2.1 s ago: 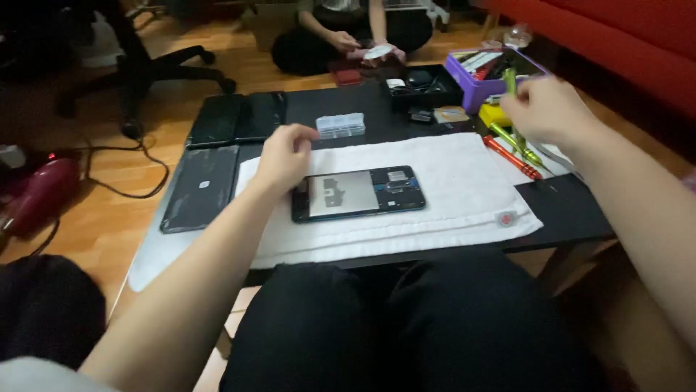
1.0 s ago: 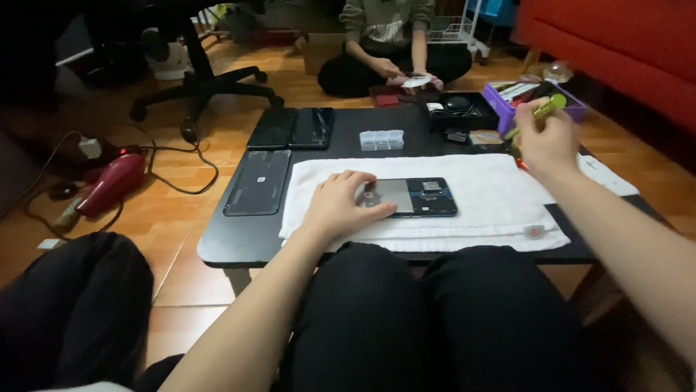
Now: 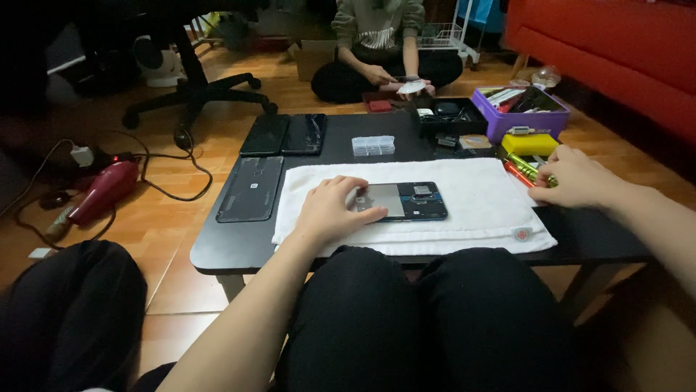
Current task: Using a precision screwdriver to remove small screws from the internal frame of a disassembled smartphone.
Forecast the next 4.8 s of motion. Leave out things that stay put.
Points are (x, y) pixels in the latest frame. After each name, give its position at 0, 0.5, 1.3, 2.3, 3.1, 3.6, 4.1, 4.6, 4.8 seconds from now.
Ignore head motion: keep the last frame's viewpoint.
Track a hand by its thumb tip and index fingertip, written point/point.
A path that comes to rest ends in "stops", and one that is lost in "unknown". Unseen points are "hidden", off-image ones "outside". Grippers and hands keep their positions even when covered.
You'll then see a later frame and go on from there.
red precision screwdriver: (523, 180) (459, 134) (424, 153) (406, 163) (407, 160) (410, 162) (413, 160) (411, 168) (410, 169)
left hand: (385, 214)/(366, 190) (387, 195)/(371, 184) (400, 205)/(408, 188) (407, 211)/(405, 206) (408, 210)/(406, 207) (407, 212)/(402, 208) (407, 213)/(401, 208) (423, 223)/(400, 188) (424, 222)/(401, 183)
right hand: (531, 197)/(546, 198) (434, 145)/(435, 151) (400, 174)/(409, 180) (397, 186)/(403, 192) (402, 180)/(413, 120) (406, 187)/(408, 122) (405, 187)/(411, 118) (403, 187)/(415, 122) (405, 190)/(408, 124)

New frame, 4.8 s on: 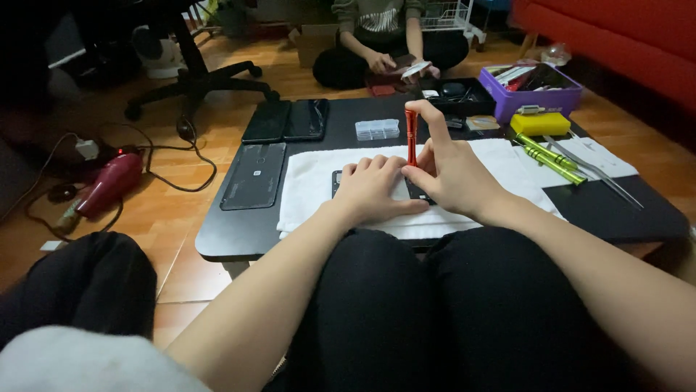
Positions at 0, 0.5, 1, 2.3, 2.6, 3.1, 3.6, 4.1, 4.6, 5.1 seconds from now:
red precision screwdriver: (412, 143) (412, 141) (413, 139) (397, 131) (421, 131) (401, 135) (411, 131) (408, 130) (412, 126) (413, 126)
left hand: (427, 206)/(404, 166) (424, 214)/(407, 169) (427, 211)/(404, 186) (418, 194)/(406, 175) (416, 183)/(410, 167) (415, 184)/(407, 178) (417, 182)/(408, 181) (418, 183)/(410, 180) (417, 190)/(407, 170) (418, 194)/(408, 172)
right hand: (407, 173)/(411, 102) (408, 172)/(413, 99) (403, 171)/(416, 98) (400, 156)/(391, 90) (416, 157)/(428, 93) (399, 158)/(398, 95) (402, 155)/(417, 89) (407, 157)/(410, 90) (406, 154)/(418, 86) (401, 153)/(421, 85)

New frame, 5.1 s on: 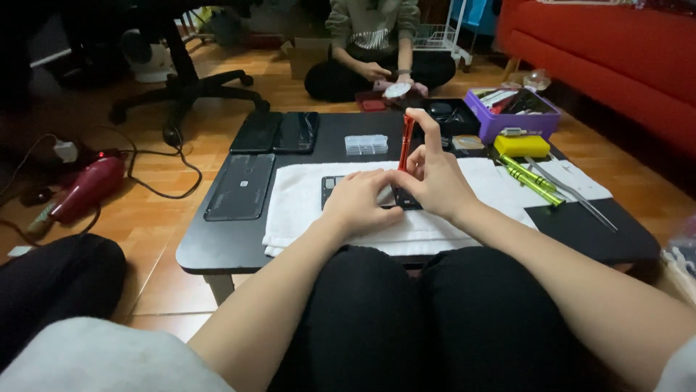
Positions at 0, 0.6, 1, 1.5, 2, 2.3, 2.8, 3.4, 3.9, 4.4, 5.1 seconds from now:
left hand: (409, 212)/(399, 191) (409, 214)/(398, 193) (410, 213)/(398, 190) (402, 212)/(389, 194) (395, 211)/(395, 203) (398, 212)/(395, 206) (399, 211)/(399, 204) stops
right hand: (393, 173)/(413, 110) (396, 177)/(416, 110) (402, 180)/(412, 111) (396, 173)/(411, 111) (400, 180)/(412, 107) (390, 185)/(403, 120) (406, 176)/(402, 119) (402, 172)/(406, 114) (398, 176)/(407, 114) (396, 173)/(411, 112) (403, 176)/(413, 113)

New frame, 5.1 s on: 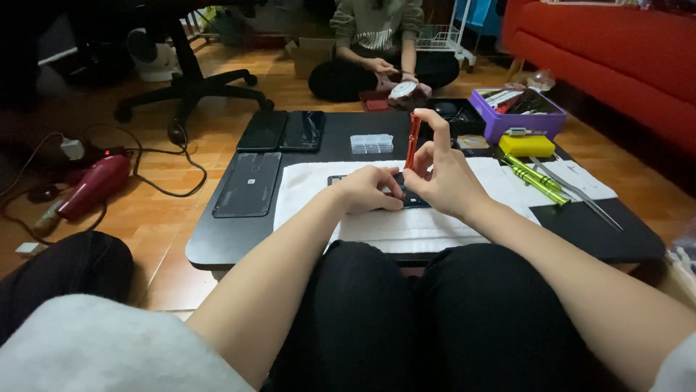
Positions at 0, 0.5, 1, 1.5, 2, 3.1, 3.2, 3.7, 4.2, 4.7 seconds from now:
left hand: (400, 210)/(404, 200) (396, 210)/(403, 198) (396, 207)/(403, 196) (393, 203)/(397, 200) (394, 201)/(391, 196) (398, 205)/(396, 197) (396, 203)/(395, 197) (396, 205)/(393, 197) (397, 205)/(400, 198) (397, 206)/(399, 199)

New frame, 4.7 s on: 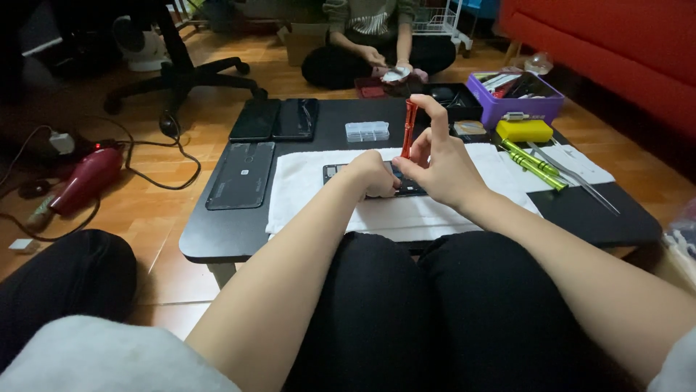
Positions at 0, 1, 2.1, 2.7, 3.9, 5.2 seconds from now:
red precision screwdriver: (408, 133) (405, 135) (405, 134) (404, 134) (441, 133) (459, 151)
right hand: (399, 161)/(418, 94) (402, 161)/(412, 97) (401, 160)/(410, 95) (401, 159)/(409, 97) (433, 153)/(459, 97) (450, 159)/(485, 126)

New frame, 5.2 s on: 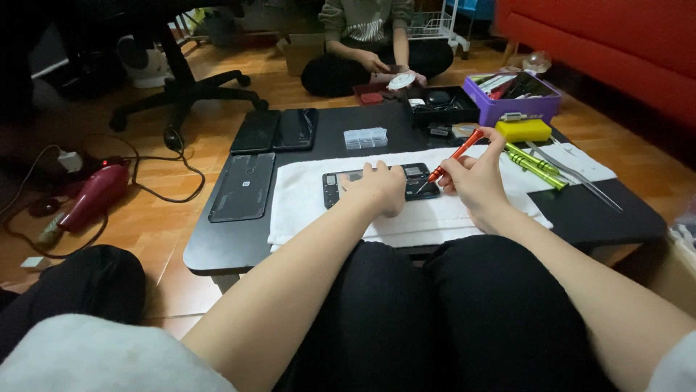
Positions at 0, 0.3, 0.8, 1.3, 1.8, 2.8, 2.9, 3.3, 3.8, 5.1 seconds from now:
red precision screwdriver: (455, 156) (455, 156) (455, 157) (457, 157) (457, 156) (457, 146) (460, 138) (440, 127) (421, 145) (419, 143)
left hand: (387, 204)/(389, 191) (387, 203)/(389, 188) (347, 159)/(345, 155) (347, 147)/(348, 145) (347, 148)/(353, 144) (363, 126)/(372, 125) (388, 148)/(397, 144) (407, 174)/(415, 170) (399, 191)/(417, 195) (395, 188)/(414, 195)
right hand: (447, 164)/(479, 131) (446, 164)/(479, 131) (447, 166)/(481, 134) (449, 161)/(482, 132) (450, 161)/(481, 134) (450, 150)/(488, 116) (450, 145)/(489, 103) (431, 145)/(444, 91) (411, 165)/(423, 107) (406, 169)/(418, 107)

